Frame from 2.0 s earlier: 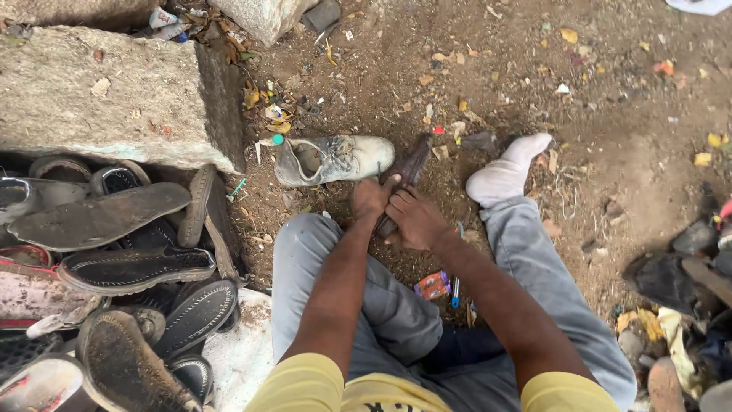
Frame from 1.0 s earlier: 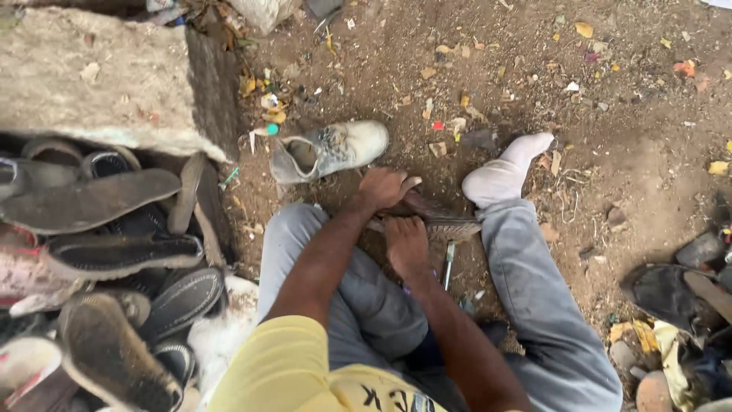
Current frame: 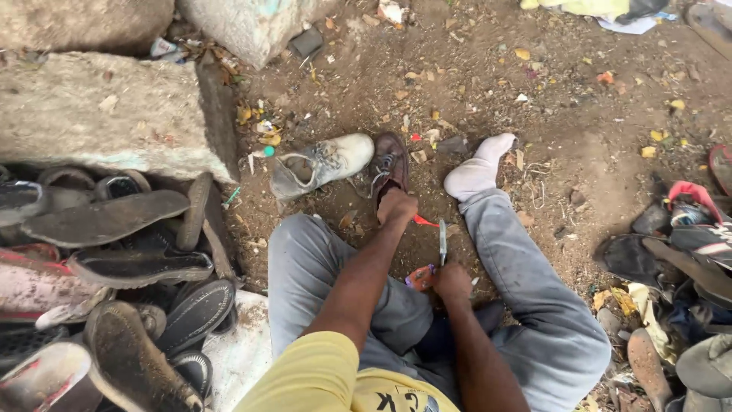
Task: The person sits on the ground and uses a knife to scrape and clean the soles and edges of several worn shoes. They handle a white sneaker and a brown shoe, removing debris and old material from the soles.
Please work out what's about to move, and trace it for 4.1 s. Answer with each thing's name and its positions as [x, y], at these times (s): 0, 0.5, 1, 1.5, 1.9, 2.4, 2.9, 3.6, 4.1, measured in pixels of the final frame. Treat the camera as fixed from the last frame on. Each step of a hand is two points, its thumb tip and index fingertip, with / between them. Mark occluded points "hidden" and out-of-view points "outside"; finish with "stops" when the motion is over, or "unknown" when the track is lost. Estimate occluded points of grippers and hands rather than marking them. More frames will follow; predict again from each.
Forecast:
brown leather shoe: [389, 169] [410, 162] [395, 162] [409, 158] [412, 159] [412, 162] [412, 162] [416, 160] [423, 156]
knife with blue handle: [443, 247] [467, 240] [433, 230] [447, 230] [447, 238] [444, 216] [445, 219] [430, 221] [438, 244]
left hand: [409, 200]/[400, 199] [429, 193]/[419, 191] [415, 196]/[400, 199] [428, 192]/[419, 192] [430, 194]/[424, 190] [431, 196]/[426, 184] [425, 196]/[424, 185] [421, 193]/[421, 186] [437, 206]/[449, 177]
right hand: [434, 270]/[448, 270] [461, 268]/[468, 262] [433, 261]/[438, 253] [447, 257]/[454, 249] [446, 252]/[445, 258] [440, 229]/[440, 236] [443, 237]/[436, 246] [425, 237]/[416, 243] [434, 253]/[424, 260]

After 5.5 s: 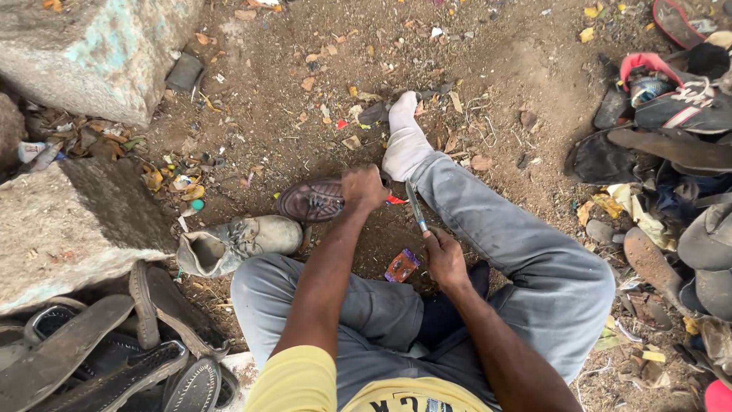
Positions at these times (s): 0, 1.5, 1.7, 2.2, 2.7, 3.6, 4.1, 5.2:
knife with blue handle: [419, 215] [406, 227] [403, 230] [401, 239] [411, 204] [393, 236] [385, 222] [390, 230]
left hand: [386, 192]/[372, 184] [393, 200]/[372, 183] [391, 206]/[372, 185] [374, 213]/[370, 207] [372, 200]/[373, 194] [359, 217]/[358, 204] [362, 201]/[353, 196] [369, 201]/[335, 162]
right hand: [426, 234]/[421, 233] [407, 236]/[413, 233] [405, 237]/[413, 240] [403, 248]/[405, 253] [418, 230]/[423, 212] [393, 250]/[392, 249] [383, 230]/[384, 228] [390, 247]/[393, 236]

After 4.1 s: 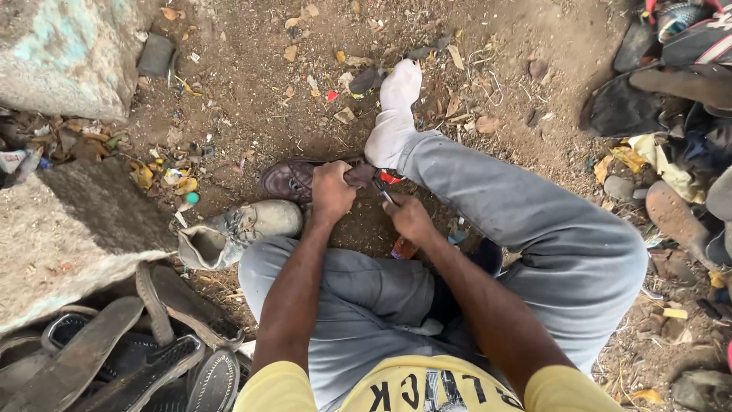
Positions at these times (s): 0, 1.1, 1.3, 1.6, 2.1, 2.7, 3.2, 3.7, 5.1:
brown leather shoe: [310, 181] [319, 171] [329, 165] [329, 157] [357, 148] [330, 157] [328, 161] [360, 153] [322, 159]
knife with blue handle: [385, 196] [391, 205] [396, 194] [396, 184] [407, 183] [395, 217] [379, 192] [413, 200] [380, 207]
left hand: [359, 176]/[349, 172] [366, 177]/[325, 138] [368, 183]/[319, 147] [362, 172]/[337, 161] [380, 149]/[369, 164] [342, 152]/[350, 161] [333, 151]/[344, 160] [389, 176]/[362, 170] [347, 172]/[353, 186]
right hand: [384, 205]/[385, 202] [391, 224]/[394, 211] [397, 210]/[399, 194] [398, 199]/[400, 190] [408, 201]/[411, 189] [404, 231]/[408, 226] [380, 202]/[385, 195] [416, 226]/[420, 214] [385, 226]/[392, 217]

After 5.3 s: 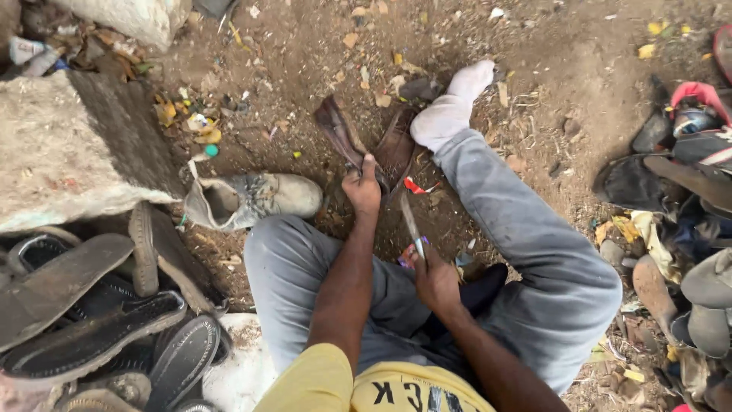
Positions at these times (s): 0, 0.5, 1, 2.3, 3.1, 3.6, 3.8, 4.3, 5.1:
brown leather shoe: [350, 147] [351, 151] [380, 139] [357, 131] [388, 185] [372, 198] [371, 206] [375, 222] [384, 242]
knife with blue handle: [413, 230] [399, 239] [420, 211] [428, 190] [392, 160] [405, 178] [379, 176] [383, 185] [397, 196]
left hand: [368, 162]/[374, 173] [369, 157]/[375, 166] [397, 162]/[382, 156] [406, 165]/[379, 146] [398, 213]/[362, 159] [379, 222]/[361, 180] [375, 220]/[361, 190] [374, 228]/[365, 215] [373, 255]/[369, 246]
right hand: [414, 255]/[417, 244] [399, 256]/[406, 252] [416, 224]/[418, 217] [423, 210]/[426, 197] [405, 174]/[402, 161] [418, 191]/[413, 175] [398, 187]/[394, 172] [405, 195]/[397, 179] [423, 213]/[416, 197]

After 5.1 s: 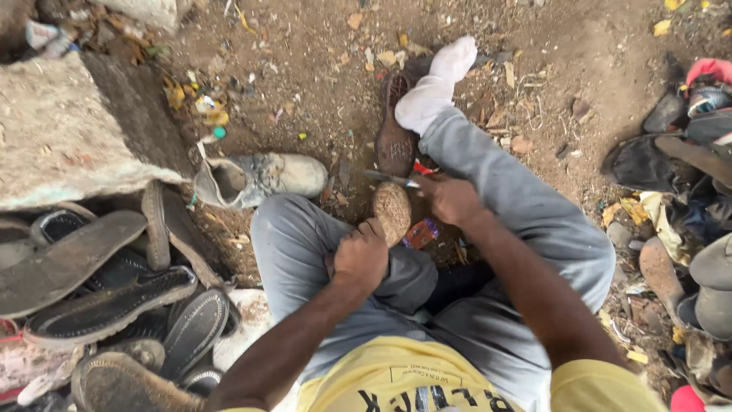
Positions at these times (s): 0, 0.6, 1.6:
brown leather shoe: [384, 224] [367, 272] outside
knife with blue handle: [399, 180] [437, 224] [412, 174]
left hand: [374, 238]/[369, 228] [372, 295]/[359, 267] [572, 176]/[575, 164]
right hand: [426, 197]/[418, 180] [446, 229]/[442, 213] [417, 205]/[412, 202]

